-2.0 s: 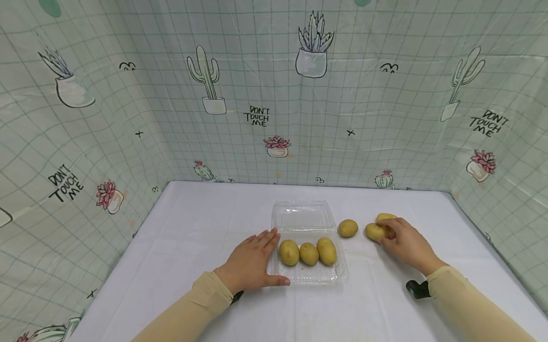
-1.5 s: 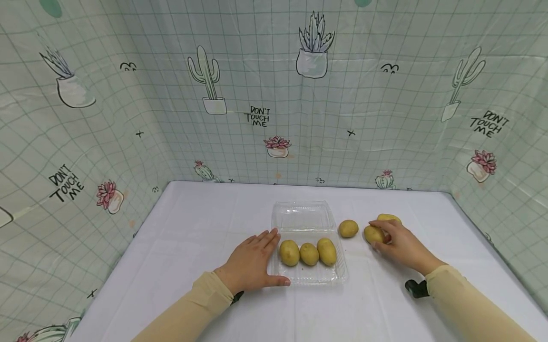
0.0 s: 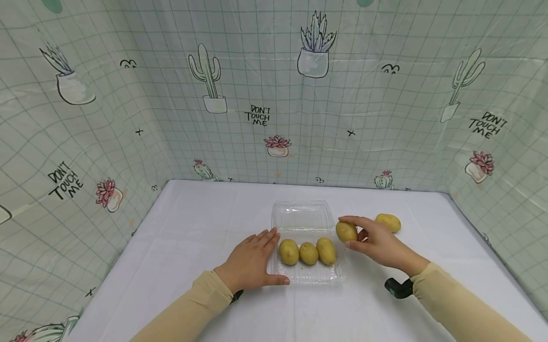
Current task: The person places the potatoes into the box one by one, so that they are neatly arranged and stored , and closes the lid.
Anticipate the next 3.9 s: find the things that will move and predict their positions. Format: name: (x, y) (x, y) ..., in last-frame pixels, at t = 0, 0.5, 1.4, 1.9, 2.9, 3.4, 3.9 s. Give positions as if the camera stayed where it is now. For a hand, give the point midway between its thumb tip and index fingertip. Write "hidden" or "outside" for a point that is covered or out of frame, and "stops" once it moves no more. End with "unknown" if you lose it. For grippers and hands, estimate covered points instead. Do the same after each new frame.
yellow potato: (347, 232) (312, 251) (296, 265) (293, 268) stops
right hand: (343, 232) (310, 246) (294, 264) (294, 265) (300, 263) (300, 265) (304, 261)

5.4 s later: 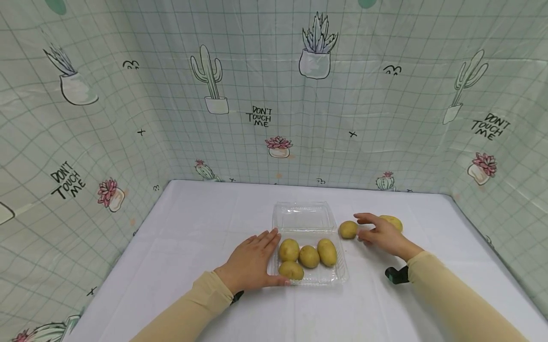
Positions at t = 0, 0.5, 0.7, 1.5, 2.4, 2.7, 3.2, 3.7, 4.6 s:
round yellow potato: (348, 230) (347, 230) (347, 231) (347, 233) (342, 235) (330, 250) (317, 265) stops
right hand: (355, 223) (344, 225) (343, 226) (345, 230) (338, 234) (327, 245) (313, 261) stops

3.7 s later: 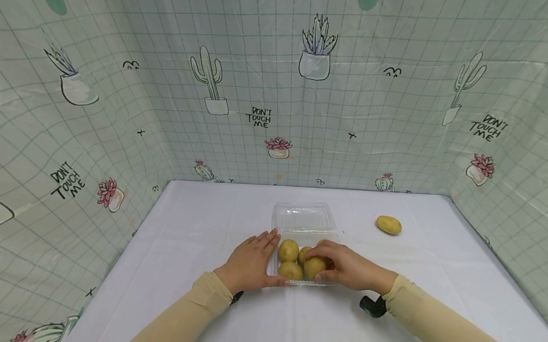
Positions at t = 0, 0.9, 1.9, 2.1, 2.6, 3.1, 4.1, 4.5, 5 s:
right hand: (310, 266) (311, 264) (312, 266) (311, 266) (312, 265) (325, 251) (393, 225) (396, 222) (389, 223)

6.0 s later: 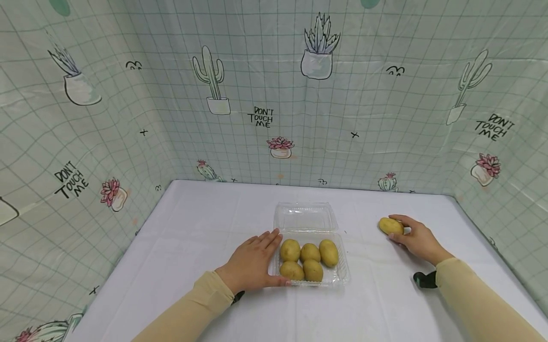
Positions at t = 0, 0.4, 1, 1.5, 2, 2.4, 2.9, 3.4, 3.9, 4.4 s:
oblong yellow potato: (391, 227) (390, 227) (382, 226) (366, 231) (349, 243) (340, 254) (337, 260) (336, 265) (336, 270) (334, 270)
right hand: (388, 225) (387, 225) (379, 223) (365, 229) (348, 241) (339, 252) (336, 259) (335, 262) stops

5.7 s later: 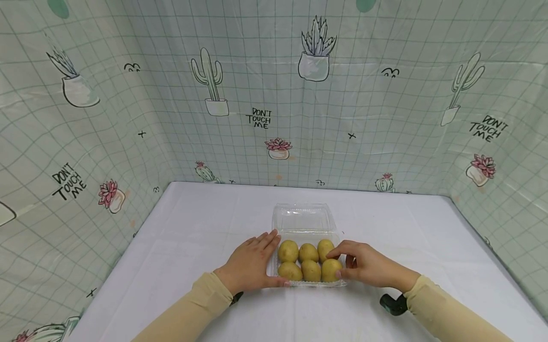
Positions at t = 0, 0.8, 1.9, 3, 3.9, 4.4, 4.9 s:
left hand: (286, 257) (286, 257) (287, 233) (284, 209) (284, 208) (284, 211) (282, 215)

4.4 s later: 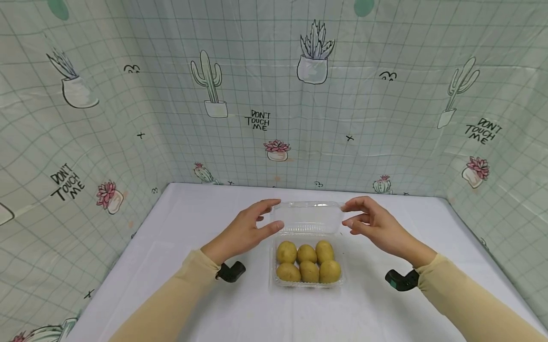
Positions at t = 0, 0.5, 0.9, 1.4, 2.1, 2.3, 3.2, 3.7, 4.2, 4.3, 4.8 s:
clear plastic box's hinged lid: (307, 217) (307, 221) (308, 227) (309, 237) (309, 246) (308, 249) (308, 256) stops
left hand: (283, 211) (281, 215) (283, 222) (284, 231) (284, 242) (283, 244) (282, 254) stops
right hand: (347, 215) (346, 222) (346, 229) (346, 237) (345, 248) (344, 251) (341, 255) stops

